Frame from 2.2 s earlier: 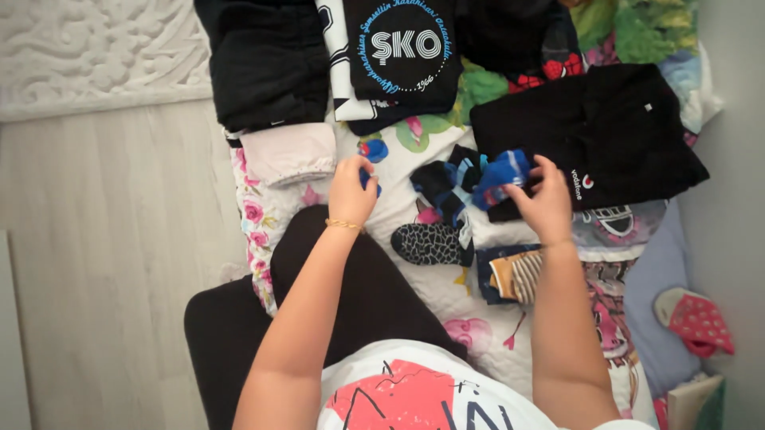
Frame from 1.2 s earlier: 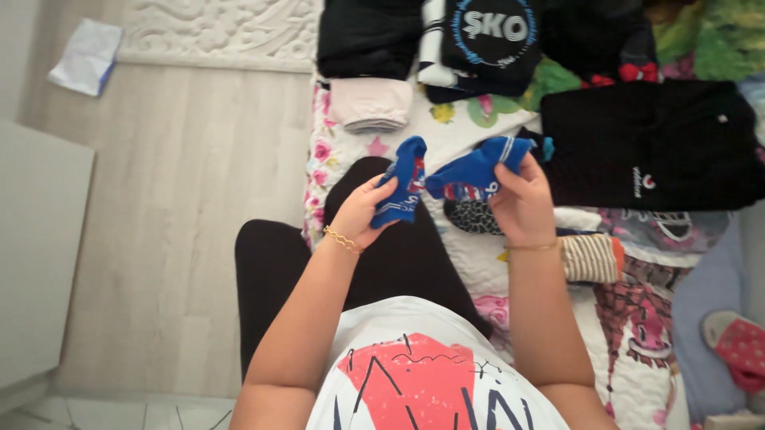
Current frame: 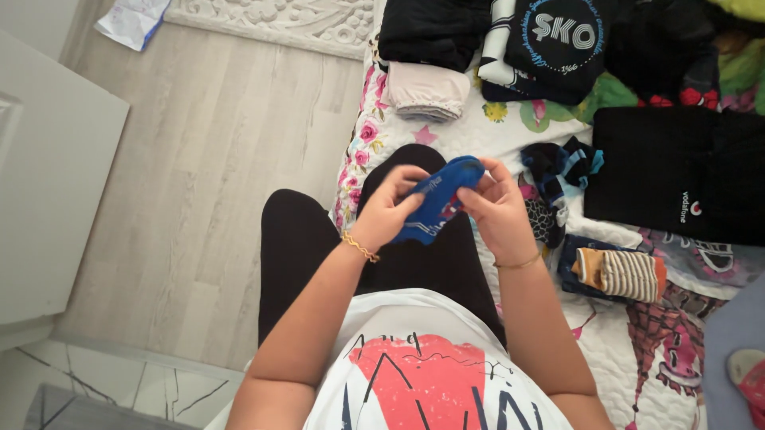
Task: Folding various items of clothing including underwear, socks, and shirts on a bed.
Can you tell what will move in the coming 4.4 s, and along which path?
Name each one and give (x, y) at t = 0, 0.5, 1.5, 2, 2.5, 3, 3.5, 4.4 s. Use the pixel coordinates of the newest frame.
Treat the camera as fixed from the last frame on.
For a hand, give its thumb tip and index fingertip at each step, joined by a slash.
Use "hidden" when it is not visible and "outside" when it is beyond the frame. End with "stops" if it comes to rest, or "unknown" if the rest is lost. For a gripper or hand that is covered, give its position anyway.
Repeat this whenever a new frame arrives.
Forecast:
blue ankle sock with red print: (435, 199) (419, 199) (422, 208) (417, 211) (423, 187) (426, 182) (461, 165) (458, 182)
blue ankle sock with red print: (441, 198) (424, 198) (426, 210) (421, 213) (426, 189) (430, 184) (469, 168) (464, 183)
left hand: (423, 197)/(432, 181) (406, 206)/(393, 193) (417, 213)/(400, 203) (403, 218)/(383, 212) (395, 177)/(389, 164) (402, 183)/(405, 177) (447, 182)/(453, 161) (448, 188)/(439, 180)
right hand: (465, 190)/(473, 163) (450, 196)/(449, 179) (446, 191)/(454, 188) (447, 199)/(447, 188) (463, 181)/(465, 172) (468, 180)/(476, 167) (451, 191)/(464, 178) (482, 178)/(499, 167)

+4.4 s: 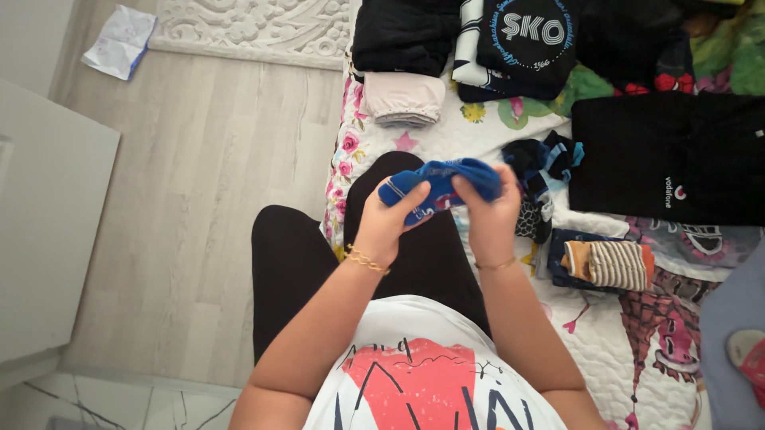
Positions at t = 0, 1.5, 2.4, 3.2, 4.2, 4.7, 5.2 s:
blue ankle sock with red print: (436, 186) (427, 168) (431, 175) (414, 188) (408, 244) (405, 257) (432, 207)
blue ankle sock with red print: (442, 186) (433, 170) (438, 177) (419, 188) (410, 244) (407, 256) (435, 208)
left hand: (427, 192)/(418, 185) (422, 195)/(418, 174) (425, 195)/(421, 186) (391, 183)/(404, 187) (427, 182)/(429, 214) (444, 188)/(444, 215) (439, 203)/(429, 193)
right hand: (460, 180)/(476, 168) (436, 192)/(438, 175) (428, 201)/(438, 177) (434, 196)/(432, 182) (452, 198)/(406, 212) (442, 202)/(413, 203) (460, 203)/(430, 198)

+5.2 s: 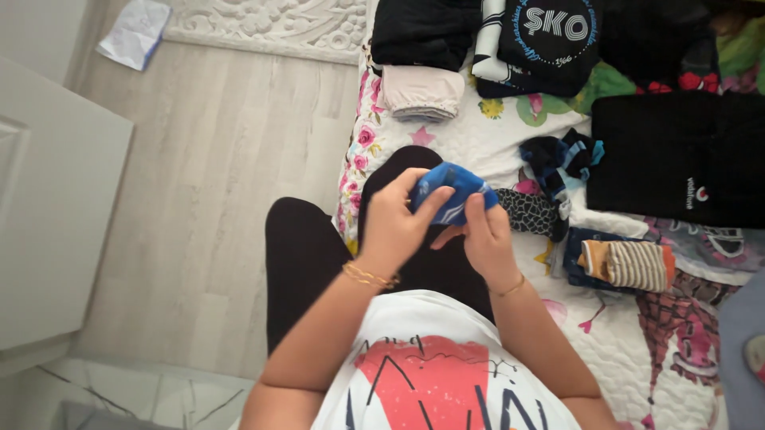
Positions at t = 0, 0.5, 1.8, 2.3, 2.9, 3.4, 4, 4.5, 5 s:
blue ankle sock with red print: (452, 193) (513, 180) (675, 243) (681, 243) (690, 243) stops
blue ankle sock with red print: (454, 195) (517, 182) (677, 244) (683, 244) (692, 243) stops
black socks with light blue stripes and turquoise toes: (578, 155) (578, 155) (578, 155) (578, 155) (597, 167) (655, 168) (662, 176) (579, 171) (585, 206)
black sock with royal blue stripes: (543, 161) (543, 161) (543, 161) (543, 161) (543, 161) (518, 184) (531, 199) (541, 193) (524, 208)
black leopard-print sock with grey cuff: (530, 213) (530, 213) (540, 204) (547, 200) (607, 148) stops
left hand: (453, 193)/(443, 183) (468, 174)/(449, 163) (493, 212)/(485, 184) (487, 204)/(480, 193) (521, 222)/(529, 194) (503, 186)/(503, 173) (521, 195)/(537, 197) (549, 181)/(556, 171) (551, 206)/(563, 197)
right hand: (474, 194)/(443, 188) (515, 197)/(513, 199) (641, 273)/(658, 272) (617, 236)/(640, 228) (595, 182)/(610, 186) (669, 188)/(690, 183) (687, 178)/(697, 166) (531, 221)/(539, 213) (631, 204)/(633, 197)

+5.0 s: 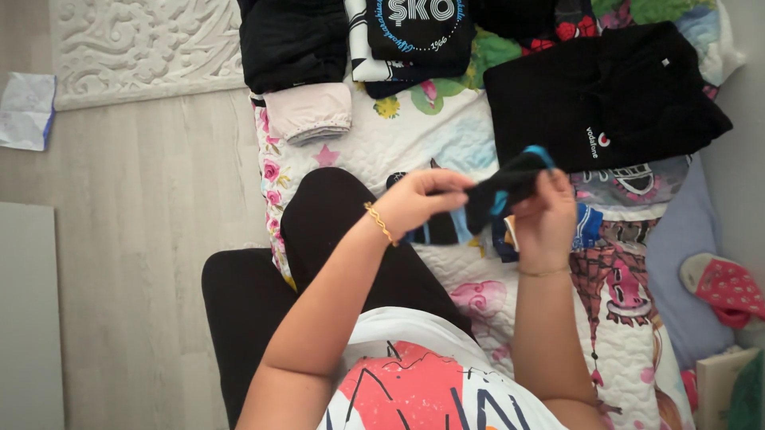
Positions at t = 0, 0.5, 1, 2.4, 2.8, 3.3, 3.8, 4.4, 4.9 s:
black socks with light blue stripes and turquoise toes: (490, 197) (475, 195) (483, 174) (500, 125) (463, 171) (450, 185) (423, 182) (432, 184) (431, 189)
black sock with royal blue stripes: (418, 232) (416, 228) (418, 211) (425, 141) (429, 148) stops
left hand: (462, 202)/(472, 189) (451, 193)/(464, 179) (436, 177)/(441, 170) (412, 144)/(402, 115) (420, 170)/(435, 172) (447, 216)/(432, 183) (412, 173)/(423, 191) (432, 194)/(425, 185) (430, 194)/(426, 179)
right hand: (541, 174)/(541, 167) (521, 185)/(500, 164) (519, 166)/(534, 134) (540, 129)/(552, 129) (505, 147)/(510, 142) (473, 168)/(478, 164) (412, 212)/(422, 191) (425, 195)/(437, 195) (433, 187)/(448, 189)

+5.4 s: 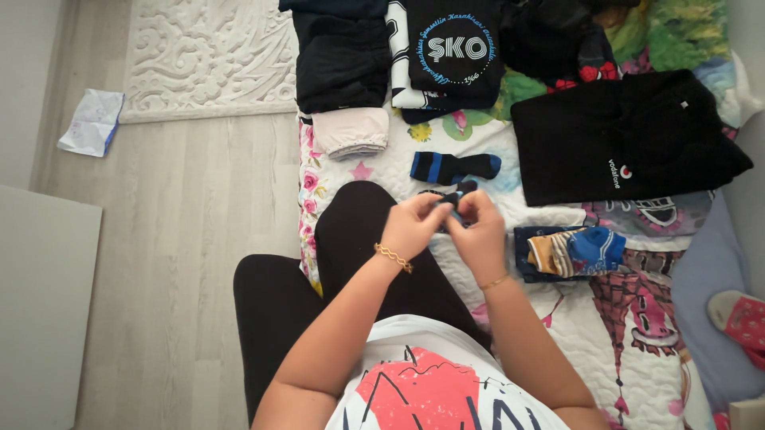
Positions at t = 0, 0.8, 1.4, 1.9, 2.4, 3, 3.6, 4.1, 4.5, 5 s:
black socks with light blue stripes and turquoise toes: (454, 201) (434, 202) (437, 199) (456, 250) (450, 202) (483, 151) (448, 145) stops
black leopard-print sock with grey cuff: (437, 206) (437, 206) (437, 206) (437, 206) (437, 206) (437, 206) (459, 187) (466, 62) (454, 14) (453, 45)
left hand: (447, 208)/(444, 202) (412, 205)/(416, 179) (422, 191)/(422, 169) (437, 282)/(460, 267) (442, 204)/(446, 228) (420, 135)/(412, 136) (433, 176)/(434, 143) (461, 100)/(461, 98) (439, 63)/(456, 63) (440, 98)/(453, 100)
right hand: (446, 208)/(463, 214) (439, 224)/(453, 200) (457, 214)/(474, 199) (457, 196)/(457, 188) (475, 197)/(471, 191) (557, 138)/(557, 139) (486, 219)/(493, 207) (502, 84)/(506, 75) outside outside

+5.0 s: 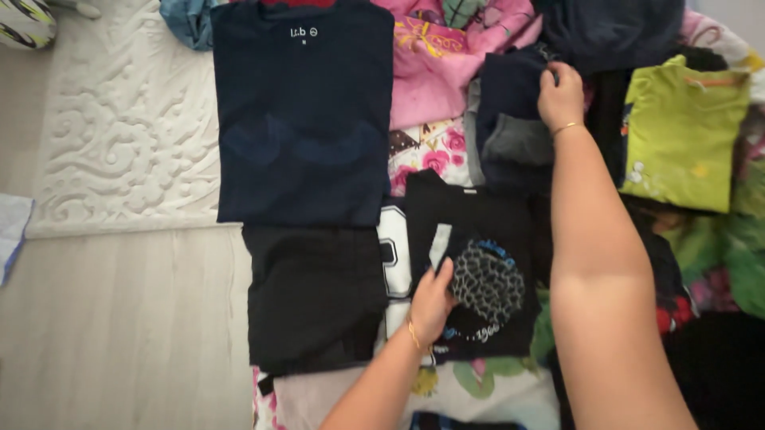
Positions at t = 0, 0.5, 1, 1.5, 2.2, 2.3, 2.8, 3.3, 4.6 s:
black leopard-print sock with grey cuff: (480, 277) (470, 289) outside hidden hidden hidden hidden hidden outside
black leopard-print sock with grey cuff: (546, 55) (560, 67) outside outside outside outside outside outside outside
left hand: (447, 262)/(463, 260) (439, 271)/(449, 276) (463, 347)/(477, 331) outside outside outside outside outside outside
right hand: (544, 71)/(550, 63) (581, 87)/(575, 72) outside/(631, 423) outside outside outside outside outside outside

